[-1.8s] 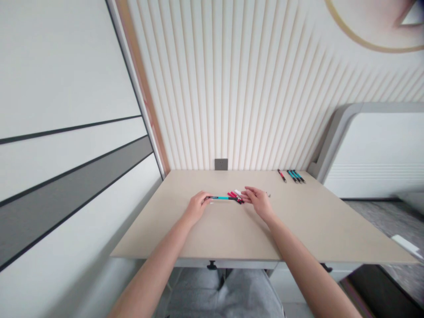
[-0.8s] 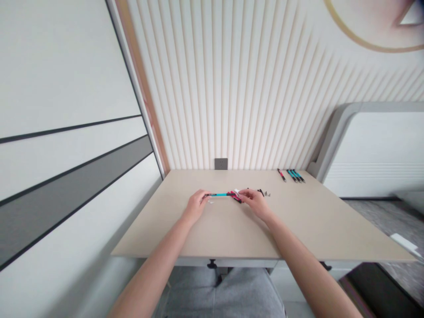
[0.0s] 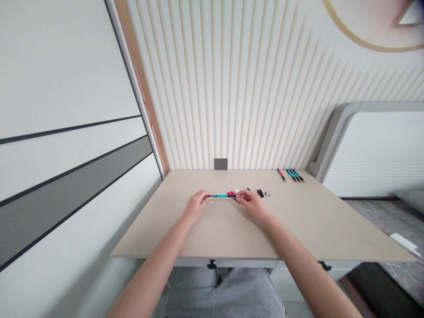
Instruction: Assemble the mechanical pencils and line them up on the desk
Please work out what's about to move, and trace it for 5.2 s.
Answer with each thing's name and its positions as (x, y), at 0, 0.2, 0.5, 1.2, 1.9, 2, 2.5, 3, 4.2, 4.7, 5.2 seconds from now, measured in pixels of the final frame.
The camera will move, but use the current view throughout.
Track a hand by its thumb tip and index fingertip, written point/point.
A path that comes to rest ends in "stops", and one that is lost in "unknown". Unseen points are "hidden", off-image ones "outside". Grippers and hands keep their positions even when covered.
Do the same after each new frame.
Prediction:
teal mechanical pencil: (221, 196) (222, 197) (222, 199) (224, 195) (224, 204) (224, 203) (224, 203) (223, 201) (312, 176) (301, 174) (300, 174)
left hand: (210, 198)/(212, 197) (211, 199)/(213, 198) (210, 199)/(213, 198) (229, 197)/(221, 179) (229, 203)/(225, 187) (229, 202)/(224, 185) (229, 201)/(223, 185) (226, 198)/(219, 183) (201, 185)/(203, 184) unknown
right hand: (237, 198)/(236, 197) (239, 195)/(238, 204) (237, 200)/(240, 211) (226, 212)/(230, 224) (232, 204)/(233, 215) (231, 204)/(234, 216) (231, 205)/(234, 217) (231, 206)/(232, 215) (314, 182)/(315, 187) (306, 177)/(307, 183) (308, 180)/(308, 182)

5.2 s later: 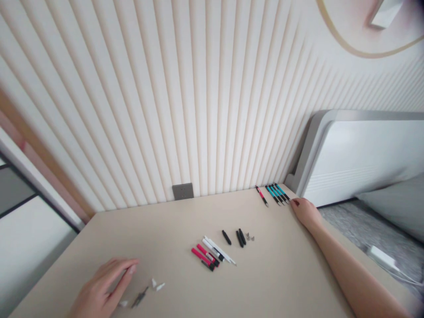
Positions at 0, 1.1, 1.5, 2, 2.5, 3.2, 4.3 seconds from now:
black pencil grip: (227, 237) (227, 237) (227, 237) (226, 236) (192, 262) (193, 275) (214, 258)
left hand: (133, 274)/(137, 268) (121, 312)/(128, 307) (116, 304)/(121, 299) (119, 297)/(127, 285) (160, 283)/(163, 271) (172, 299)/(175, 287) (136, 303)/(135, 301)
right hand: (292, 202)/(291, 203) (243, 241)/(239, 241) (245, 240)/(242, 238) (229, 246)/(227, 243) (196, 285)/(188, 273) (196, 301)/(187, 288) (209, 274)/(204, 266)

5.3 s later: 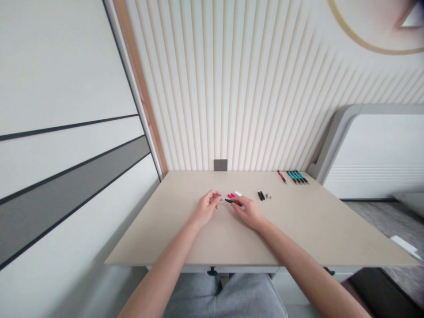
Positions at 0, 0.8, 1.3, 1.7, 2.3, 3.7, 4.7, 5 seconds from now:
black pencil grip: (230, 201) (228, 203) (224, 202) (219, 200) (220, 202) (224, 209) (221, 208) (221, 205)
white inner lead tube: (247, 199) (247, 199) (247, 199) (247, 199) hidden (240, 197) (231, 207) (229, 205)
left hand: (221, 197)/(222, 197) (223, 201)/(223, 201) (226, 204)/(225, 201) (220, 197)/(220, 195) (222, 202)/(222, 200) (227, 212)/(227, 210) (224, 210)/(224, 209) (224, 209)/(226, 205)
right hand: (233, 205)/(229, 201) (232, 207)/(227, 203) (228, 207)/(224, 203) (249, 197)/(247, 199) (253, 201)/(252, 203) (239, 199)/(238, 198) (234, 207)/(233, 211) (234, 204)/(234, 209)

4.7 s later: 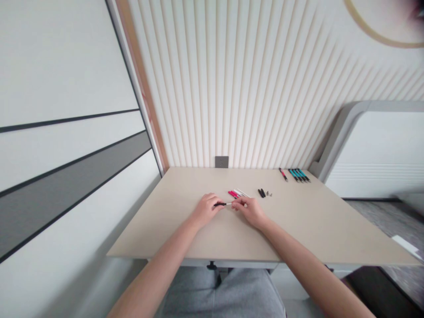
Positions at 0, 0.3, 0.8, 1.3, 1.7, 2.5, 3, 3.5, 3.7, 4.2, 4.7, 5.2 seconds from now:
black pencil grip: (221, 204) (221, 201) (212, 192) (208, 189) (212, 194) (213, 196) (215, 200) (215, 201) (215, 202) (215, 200) (211, 195) (208, 189)
white inner lead tube: (231, 203) (229, 201) (217, 186) (209, 182) (220, 193) (220, 194) hidden hidden hidden hidden (219, 189) (209, 181)
left hand: (224, 207)/(224, 205) (224, 205)/(226, 202) (213, 195)/(217, 191) (208, 191)/(209, 188) (211, 196)/(215, 195) (211, 197)/(215, 196) (216, 201)/(220, 200) (220, 202)/(221, 201) (220, 203)/(222, 202) (219, 202)/(223, 200) (212, 196)/(216, 194) (208, 191)/(209, 188)
right hand: (234, 204)/(233, 207) (234, 201)/(234, 205) (240, 196)/(239, 198) (241, 201)/(239, 201) (239, 204)/(237, 203) (242, 197)/(239, 196) (239, 199)/(235, 198) (237, 201)/(235, 199) (239, 199)/(235, 200) (239, 197)/(235, 197) (246, 191)/(242, 189) (239, 204)/(237, 202)

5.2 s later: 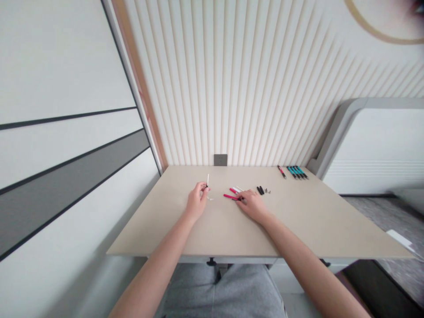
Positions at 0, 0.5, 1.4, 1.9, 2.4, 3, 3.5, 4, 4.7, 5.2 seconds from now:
black pencil grip: (207, 187) (201, 186) (215, 202) (212, 198) (212, 198) (212, 195) hidden hidden hidden (215, 198)
white inner lead tube: (208, 179) (201, 179) (216, 187) (210, 185) (209, 184) (208, 182) (216, 187) (218, 192) hidden hidden
pink pencil barrel: (232, 198) (227, 197) (227, 198) (230, 198) (226, 196) (233, 187) (233, 190) (231, 193) (225, 202) (225, 198)
left hand: (207, 189)/(208, 186) (203, 187)/(203, 185) (217, 199)/(220, 199) (214, 196)/(216, 196) (215, 195)/(216, 196) (213, 193)/(212, 186) (210, 194)/(213, 191) (210, 197)/(216, 195) (219, 204)/(220, 203) (219, 201)/(219, 195)
right hand: (238, 201)/(236, 199) (228, 200)/(225, 200) (222, 199)/(221, 201) (228, 199)/(229, 198) (225, 198)/(225, 197) (234, 187)/(228, 189) (233, 192)/(230, 190) (232, 195)/(228, 192) (228, 199)/(227, 206) (228, 197)/(227, 200)

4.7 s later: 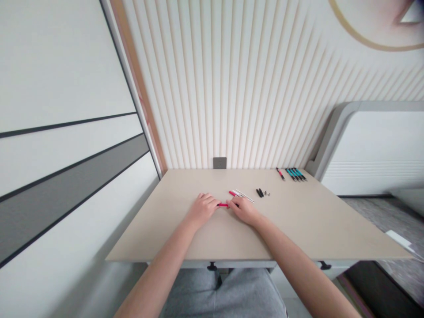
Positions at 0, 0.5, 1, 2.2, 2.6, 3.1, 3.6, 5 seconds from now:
black pencil grip: hidden (215, 202) (214, 198) (215, 197) (216, 198) (219, 195) (220, 195) (226, 196)
pink pencil barrel: (225, 205) (225, 201) (227, 198) (227, 197) (227, 198) (231, 195) (232, 194) (215, 198)
left hand: (219, 207)/(220, 206) (219, 205)/(219, 199) (214, 199)/(214, 196) (214, 200)/(215, 196) (213, 199)/(214, 198) (197, 197)/(198, 198) (201, 198)/(203, 196) (212, 201)/(215, 198)
right hand: (228, 202)/(227, 210) (228, 201)/(227, 204) (230, 198)/(228, 199) (231, 197)/(229, 197) (230, 199)/(228, 200) (234, 196)/(231, 195) (234, 196)/(231, 195) (255, 187)/(251, 185)

